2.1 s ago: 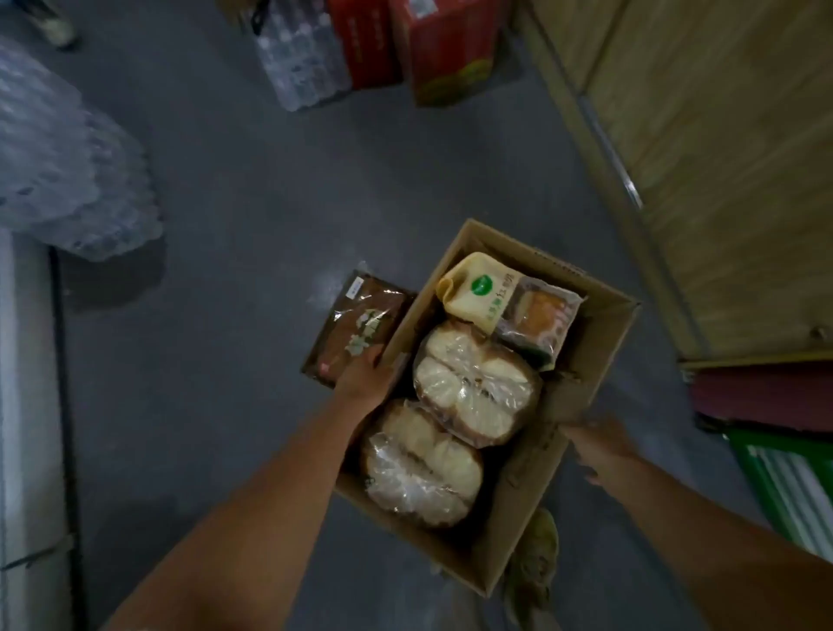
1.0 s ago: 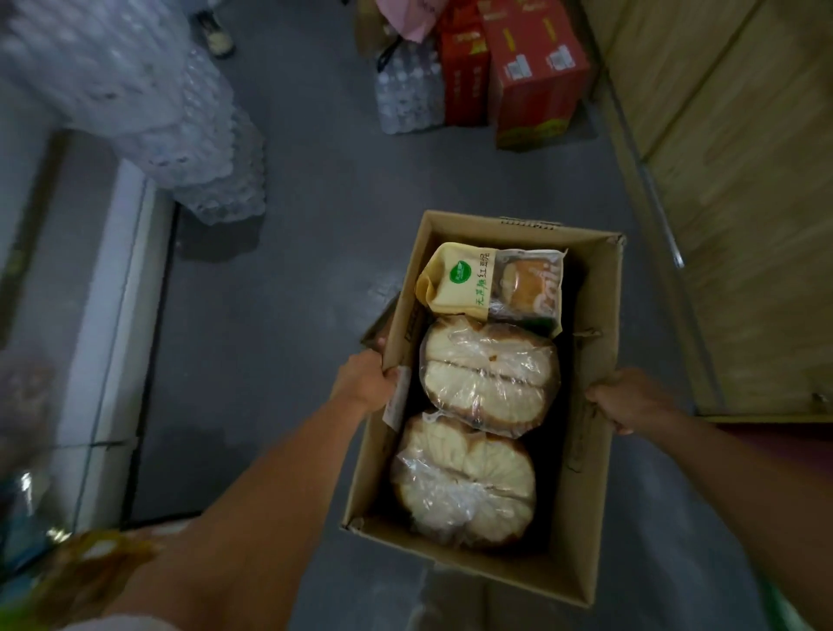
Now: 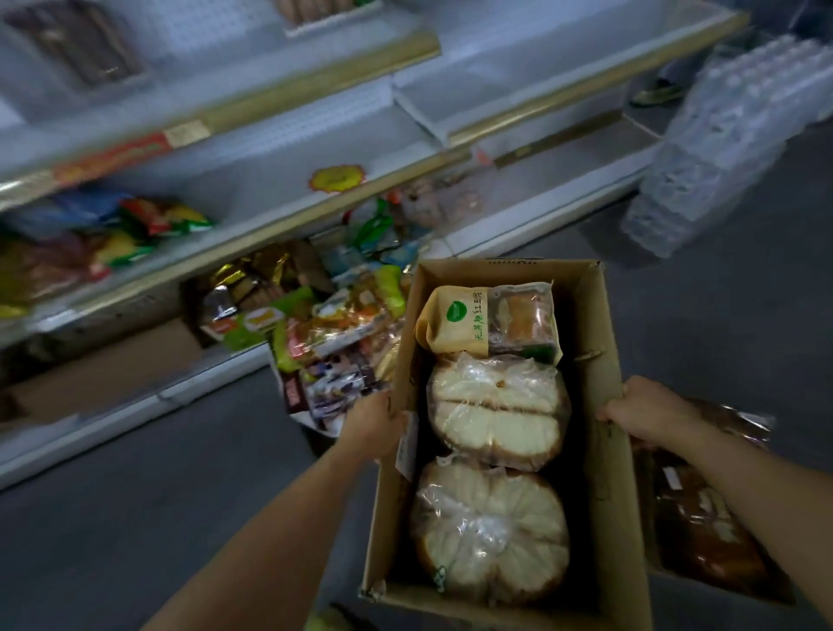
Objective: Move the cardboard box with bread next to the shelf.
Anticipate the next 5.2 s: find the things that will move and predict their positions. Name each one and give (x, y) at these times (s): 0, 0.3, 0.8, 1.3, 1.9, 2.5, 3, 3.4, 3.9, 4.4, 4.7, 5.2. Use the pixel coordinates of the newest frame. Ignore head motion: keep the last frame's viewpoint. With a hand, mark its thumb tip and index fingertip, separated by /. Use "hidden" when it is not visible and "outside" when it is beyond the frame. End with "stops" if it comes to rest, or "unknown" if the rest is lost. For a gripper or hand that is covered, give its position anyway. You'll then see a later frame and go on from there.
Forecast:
cardboard box of round white breads: (508, 442) (321, 458) (150, 463) (164, 439) (228, 431) stops
left hand: (401, 412)/(391, 426) (222, 448)/(218, 463) (65, 484)/(57, 500) (101, 467)/(93, 473) (181, 458)/(179, 466) (178, 451)/(179, 457) (185, 452)/(190, 454) (160, 425)/(164, 421) (149, 362)/(161, 362) (189, 324)/(202, 329) (327, 354)/(335, 359) (585, 436)/(590, 438)
right hand: (600, 416)/(615, 422) (400, 413)/(410, 420) (215, 406)/(213, 414) (212, 400)/(208, 403) (263, 407)/(267, 412) (264, 406)/(268, 408) (269, 402)/(276, 406) (240, 398)/(247, 399) (232, 350)/(218, 350) (277, 366)/(273, 361) (429, 474)/(437, 460) (807, 622)/(796, 614)

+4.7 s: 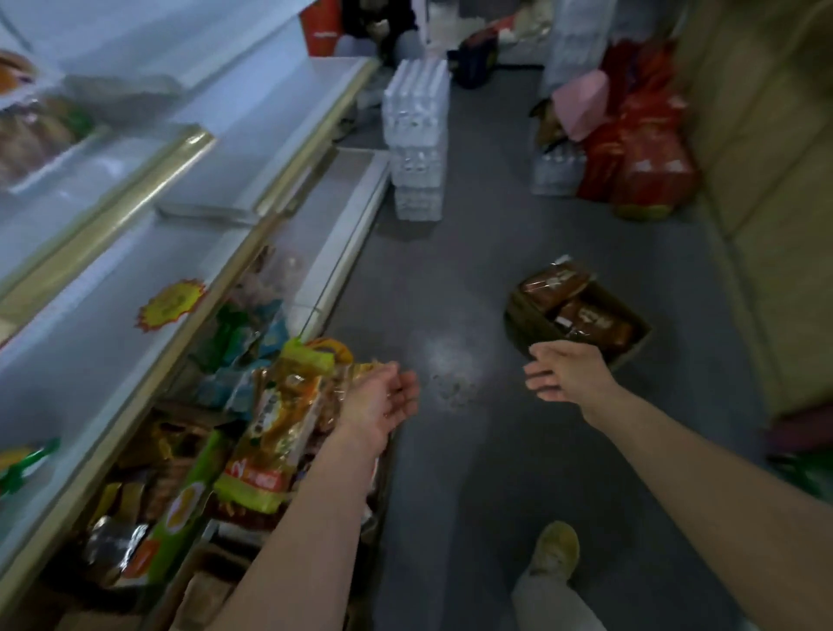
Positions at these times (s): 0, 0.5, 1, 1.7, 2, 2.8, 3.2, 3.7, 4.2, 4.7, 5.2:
cardboard box of brown bread packs: (577, 325) (577, 325) (577, 325) (577, 325) (579, 321) (585, 331) (594, 317) (578, 280) (534, 348) (463, 617) outside
pack of long golden bread rolls: (594, 324) (594, 324) (594, 324) (594, 324) (594, 324) (597, 323) (607, 306) (610, 265) (576, 337) (506, 620) outside
pack of brown square bread: (554, 284) (554, 284) (554, 284) (554, 284) (554, 284) (554, 281) (552, 260) (524, 225) (453, 320) outside outside
left hand: (395, 368)/(402, 366) (558, 287)/(558, 288) (568, 237)/(564, 245) (574, 295)/(578, 287) (570, 318)/(561, 322) (549, 330)/(557, 334) (552, 317)/(559, 323) (556, 306)/(573, 309) (555, 437)/(577, 436) outside outside
right hand: (540, 354)/(530, 350) (693, 269)/(687, 273) (670, 204)/(665, 209) (644, 264)/(642, 266) (624, 288)/(622, 291) (605, 289)/(616, 292) (611, 265)/(621, 268) (588, 213)/(605, 209) (514, 271)/(531, 260) (389, 516)/(404, 490) outside

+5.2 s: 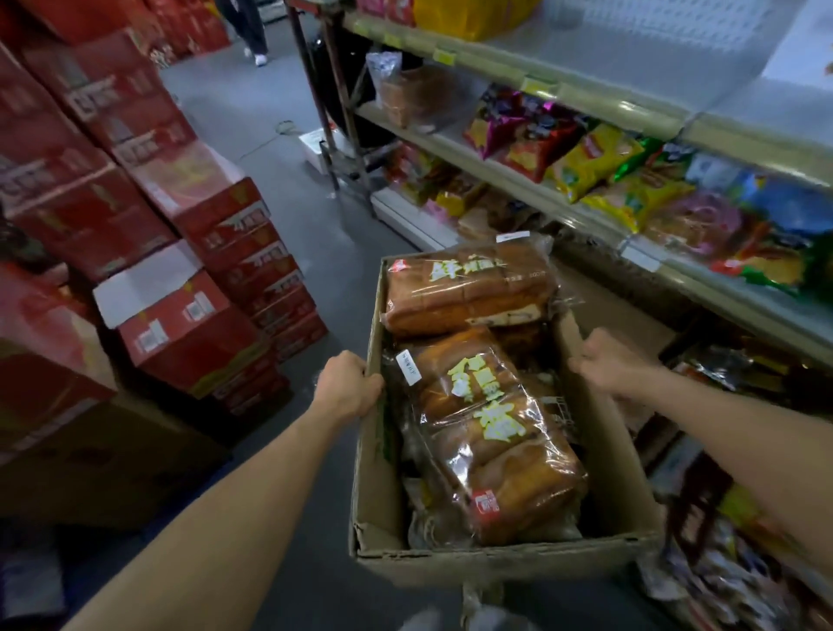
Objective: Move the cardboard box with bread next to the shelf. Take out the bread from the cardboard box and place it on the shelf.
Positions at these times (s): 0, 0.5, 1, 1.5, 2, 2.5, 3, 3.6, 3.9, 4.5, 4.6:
cardboard box of brown bread packs: (495, 416) (379, 236) (361, 165) (350, 153) (350, 192) (363, 224) stops
pack of long golden bread rolls: (488, 429) (375, 246) (358, 168) (347, 154) (347, 192) (363, 225) (367, 230) (370, 237) (367, 227) (355, 178) (354, 167)
pack of brown square bread: (471, 284) (338, 126) (323, 72) (308, 78) (315, 134) (333, 176) (337, 180) (334, 172) stops
left hand: (374, 381)/(367, 399) (298, 226)/(294, 235) (301, 164)/(302, 170) (302, 161)/(301, 158) (312, 203)/(316, 204) (332, 233)/(334, 236) (338, 239)/(334, 241) (347, 239)/(362, 252) (344, 222)/(361, 244) (335, 165)/(347, 181) (334, 152)/(348, 168)
right hand: (576, 364)/(593, 373) (436, 205)/(443, 207) (401, 140)/(404, 137) (378, 136)/(382, 134) (370, 175)/(372, 172) (381, 206)/(387, 208) (386, 212)/(388, 211) (371, 224)/(378, 236) (370, 218)/(374, 228) (368, 165)/(374, 181) (369, 154)/(375, 171)

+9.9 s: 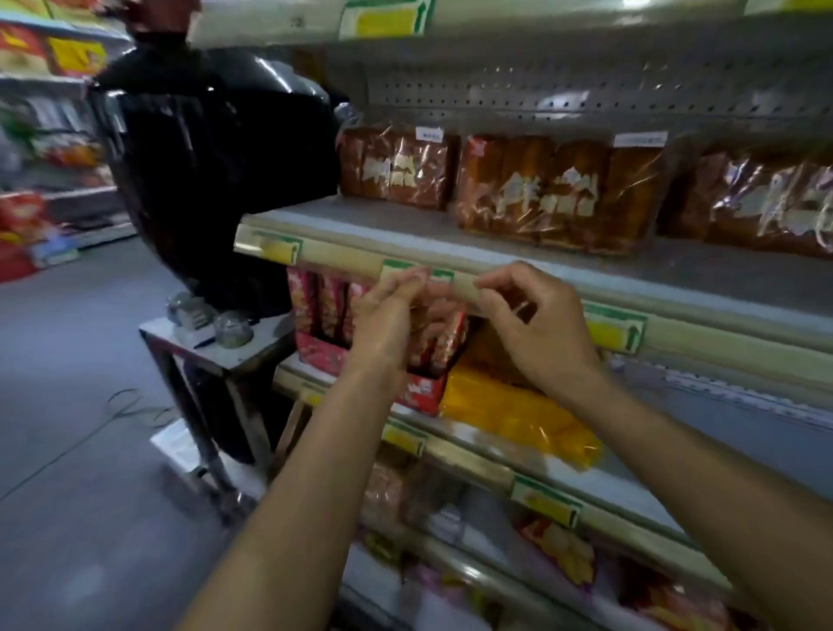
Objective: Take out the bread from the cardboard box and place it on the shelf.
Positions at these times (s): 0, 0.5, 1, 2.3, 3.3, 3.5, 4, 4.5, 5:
pack of brown square bread: hidden outside outside outside (244, 603) (239, 587) (229, 468) (263, 216) (332, 156)
left hand: (421, 278)/(432, 272) (254, 531)/(263, 533) outside outside (170, 617)/outside (161, 589)/(187, 611) (155, 455)/(158, 465) (184, 182)/(206, 211) (290, 125)/(297, 138)
right hand: (482, 289)/(476, 287) (339, 538)/(335, 541) (309, 602)/(308, 608) (300, 605)/(322, 611) (286, 535)/(294, 551) (285, 512)/(290, 529) (281, 429)/(324, 405) (299, 179)/(368, 186) (365, 138)/(408, 139)

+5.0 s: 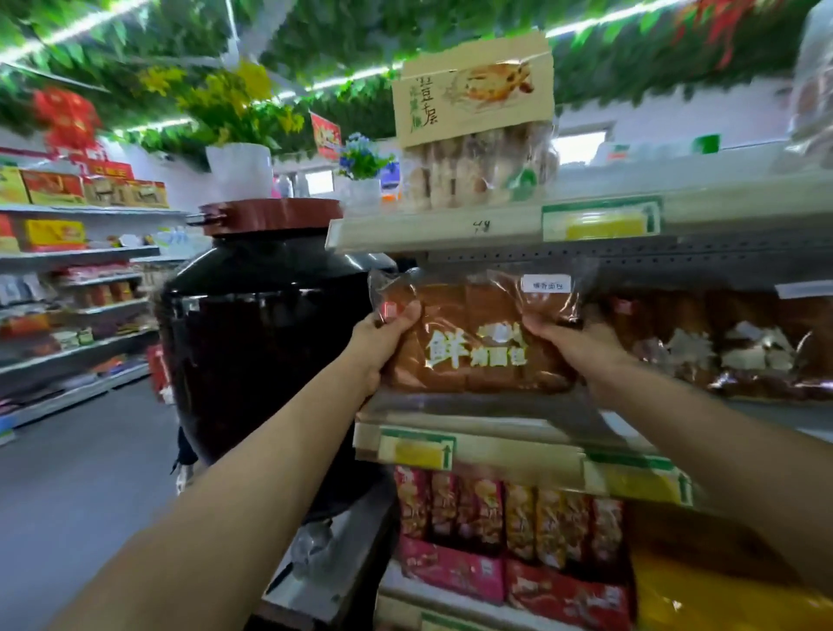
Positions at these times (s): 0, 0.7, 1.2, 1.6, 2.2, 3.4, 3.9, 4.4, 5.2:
left hand: (422, 308)/(411, 315) (433, 314)/(427, 314) (415, 323)/(396, 322) (400, 364)/(399, 355) outside outside outside outside outside
right hand: (519, 316)/(546, 306) (510, 340)/(540, 322) (524, 360)/(562, 335) (488, 386)/(482, 371) outside outside outside outside outside

